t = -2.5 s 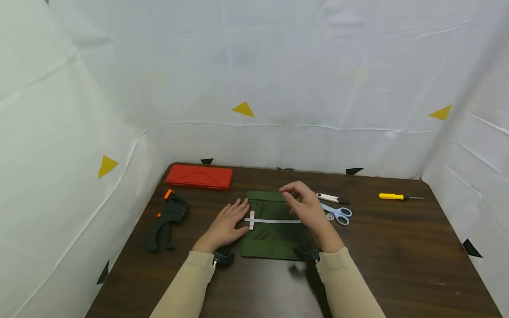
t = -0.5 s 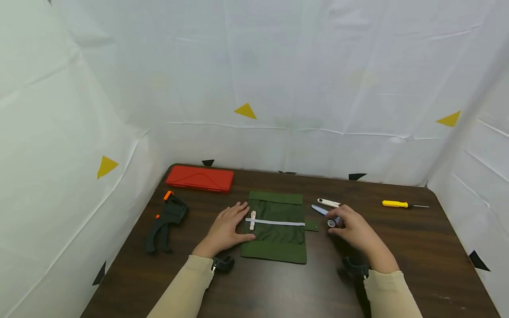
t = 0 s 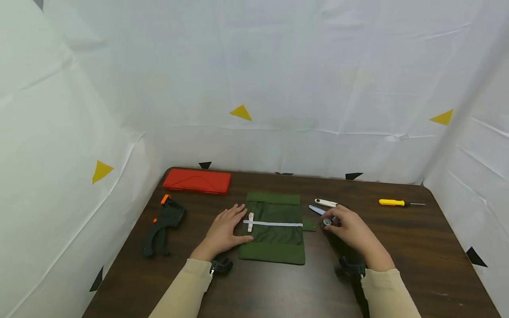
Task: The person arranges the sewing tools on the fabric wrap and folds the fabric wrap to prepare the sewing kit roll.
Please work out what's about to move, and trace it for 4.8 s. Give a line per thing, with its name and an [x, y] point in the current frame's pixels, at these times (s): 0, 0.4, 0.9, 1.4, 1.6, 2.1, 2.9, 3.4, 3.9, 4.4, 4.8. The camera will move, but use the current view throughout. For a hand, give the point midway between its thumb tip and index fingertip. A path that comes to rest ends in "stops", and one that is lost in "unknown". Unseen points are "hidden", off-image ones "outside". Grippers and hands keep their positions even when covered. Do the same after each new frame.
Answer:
small dark thread spool: [327, 223] [323, 220] [303, 219] [281, 216] [274, 215] [268, 213] [263, 217] stops
right hand: [323, 221] [319, 218] [301, 217] [281, 214] [275, 212] [269, 210] [267, 212] stops

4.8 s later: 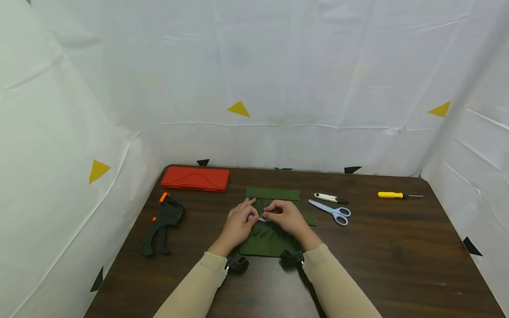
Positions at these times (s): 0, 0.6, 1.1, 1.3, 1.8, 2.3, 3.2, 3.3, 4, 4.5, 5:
right hand: [265, 211] [264, 210] [263, 213] [263, 213] [263, 216] [264, 216] [264, 215] [263, 214] [288, 202] [340, 195] [347, 202]

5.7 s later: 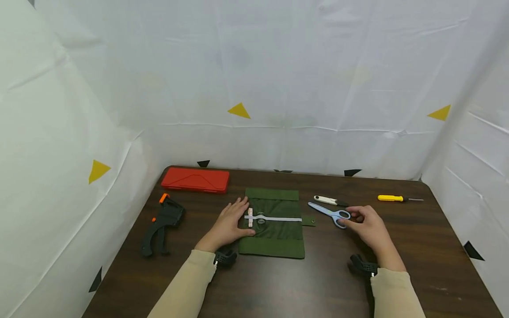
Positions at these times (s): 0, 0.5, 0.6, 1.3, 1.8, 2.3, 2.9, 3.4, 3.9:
light blue scissors: [332, 214] [332, 214] [331, 214] [331, 216] [334, 214] [326, 206] [298, 205] [284, 202] [284, 202]
right hand: [340, 213] [338, 215] [338, 214] [338, 214] [343, 210] [333, 197] [303, 195] [291, 193] [290, 193]

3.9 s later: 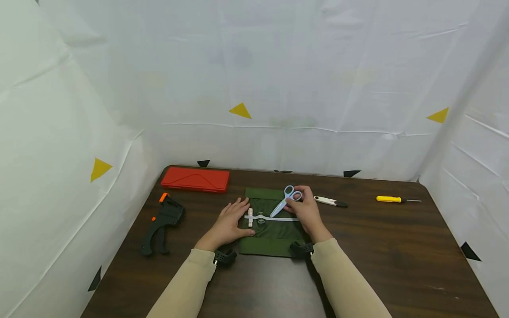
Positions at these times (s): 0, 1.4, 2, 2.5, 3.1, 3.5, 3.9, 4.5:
light blue scissors: [284, 202] [274, 212] [272, 216] stops
right hand: [290, 193] [279, 200] [277, 203] [277, 203] [279, 201] [283, 197] [285, 198] [327, 191]

